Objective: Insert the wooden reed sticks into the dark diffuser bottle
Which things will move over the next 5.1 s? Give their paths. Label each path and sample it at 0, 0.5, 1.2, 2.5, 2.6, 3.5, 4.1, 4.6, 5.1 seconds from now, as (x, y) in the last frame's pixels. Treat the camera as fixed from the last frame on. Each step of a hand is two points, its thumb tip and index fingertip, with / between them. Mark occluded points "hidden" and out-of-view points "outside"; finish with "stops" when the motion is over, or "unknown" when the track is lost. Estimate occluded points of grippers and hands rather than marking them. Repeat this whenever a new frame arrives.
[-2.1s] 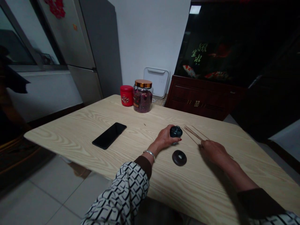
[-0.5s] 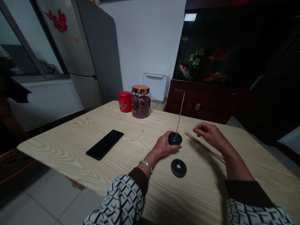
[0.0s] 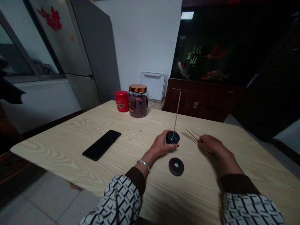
wooden reed stick: hidden (206, 145) (203, 125) (184, 113) stops
wooden reed stick: hidden hidden hidden (208, 148) (208, 148) (200, 108) (185, 117) stops
wooden reed stick: hidden hidden hidden hidden hidden hidden (210, 145) (209, 144) (214, 111)
right hand: (201, 145)/(200, 145) (197, 145)/(197, 145) (204, 122)/(204, 123) (202, 144)/(204, 145) (202, 144)/(202, 145) (194, 114)/(196, 115) (204, 134)/(204, 135) (208, 143)/(209, 144) (212, 114)/(214, 113)

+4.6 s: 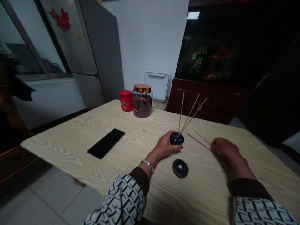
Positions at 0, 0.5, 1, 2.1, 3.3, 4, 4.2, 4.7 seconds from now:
wooden reed stick: (214, 147) (222, 113) (204, 112) (189, 114) stops
wooden reed stick: hidden hidden hidden (209, 151) (196, 116) (193, 119) stops
wooden reed stick: hidden hidden hidden hidden hidden (208, 150) (209, 151) (218, 110)
right hand: (213, 146)/(214, 147) (219, 116)/(221, 115) (195, 119)/(198, 118) (209, 149)/(208, 149) (188, 124)/(189, 123) (209, 152)/(209, 151) (208, 151)/(209, 151) (210, 116)/(210, 117)

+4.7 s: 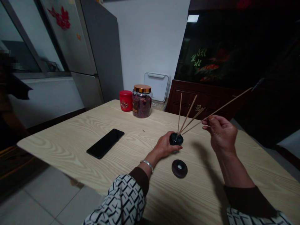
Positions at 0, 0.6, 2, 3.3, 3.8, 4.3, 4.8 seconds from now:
dark glass diffuser bottle: (176, 140) (176, 141) (179, 130) (179, 130) (179, 130) (175, 138) (176, 141)
wooden reed stick: (217, 111) (190, 120) hidden hidden hidden hidden hidden
bunch of wooden reed sticks: hidden hidden (189, 111) (189, 111) (189, 111) (189, 118) (208, 125)
left hand: (182, 149)/(177, 134) (182, 149)/(177, 134) (170, 141)/(172, 137) (182, 132)/(177, 97) (172, 134)/(171, 127) (181, 148)/(176, 130) (183, 151)/(178, 136)
right hand: (209, 117)/(209, 118) (183, 130)/(182, 131) (185, 139)/(186, 140) (267, 133)/(250, 100) (186, 128)/(188, 123) (174, 132)/(174, 129) (209, 130)/(214, 137)

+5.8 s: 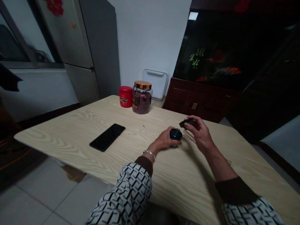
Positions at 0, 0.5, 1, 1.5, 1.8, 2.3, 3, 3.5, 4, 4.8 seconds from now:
dark glass diffuser bottle: (175, 136) (176, 136) (176, 136) (175, 136) (176, 136) (175, 136) (175, 136) (176, 136) (180, 138) (195, 146)
round dark bottle lid: (188, 124) (180, 127) (180, 128) (179, 127) (179, 128) (178, 127) (178, 129) (178, 128) (178, 128) (198, 132)
right hand: (186, 125)/(189, 119) (180, 130)/(181, 122) (174, 128)/(178, 121) (178, 133)/(179, 122) (179, 135)/(176, 120) (180, 134)/(179, 119) (180, 134)/(176, 120) (176, 131)/(176, 125) (180, 134)/(182, 125) outside/(273, 94)

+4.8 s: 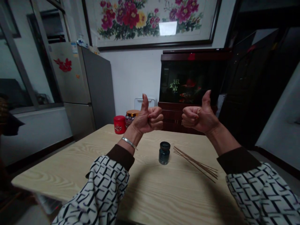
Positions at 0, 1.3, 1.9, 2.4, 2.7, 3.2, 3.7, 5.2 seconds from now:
round dark bottle lid: (165, 146) (163, 144) (163, 145) (163, 144) (163, 144) (164, 144) (177, 146) (171, 167)
left hand: (144, 97)/(152, 116) (167, 158)/(166, 150) stops
right hand: (206, 93)/(196, 117) (163, 149)/(164, 144) (165, 151)/(159, 140) (163, 149)/(161, 139) (162, 149)/(158, 139) (161, 148)/(163, 140) (173, 149)/(175, 143) (178, 135)/(180, 136)

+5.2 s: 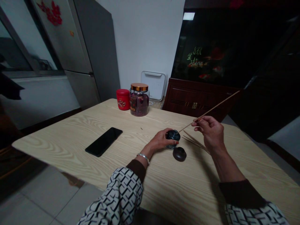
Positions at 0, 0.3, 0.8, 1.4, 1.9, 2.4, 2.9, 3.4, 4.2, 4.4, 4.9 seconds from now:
wooden reed stick: (209, 111) (205, 108) (184, 113) stops
wooden reed stick: hidden hidden hidden (205, 145) (212, 111) (187, 114) stops
wooden reed stick: hidden hidden hidden hidden hidden hidden (209, 145) (209, 108) (186, 114) stops
wooden reed stick: hidden hidden hidden hidden hidden hidden hidden hidden hidden (204, 147) (216, 108)
right hand: (198, 119)/(199, 121) (193, 116)/(195, 117) (187, 126)/(188, 128) (201, 145)/(201, 146) (208, 112)/(210, 114) (183, 123)/(184, 124) (208, 143)/(208, 144) (203, 112)/(205, 114) unknown

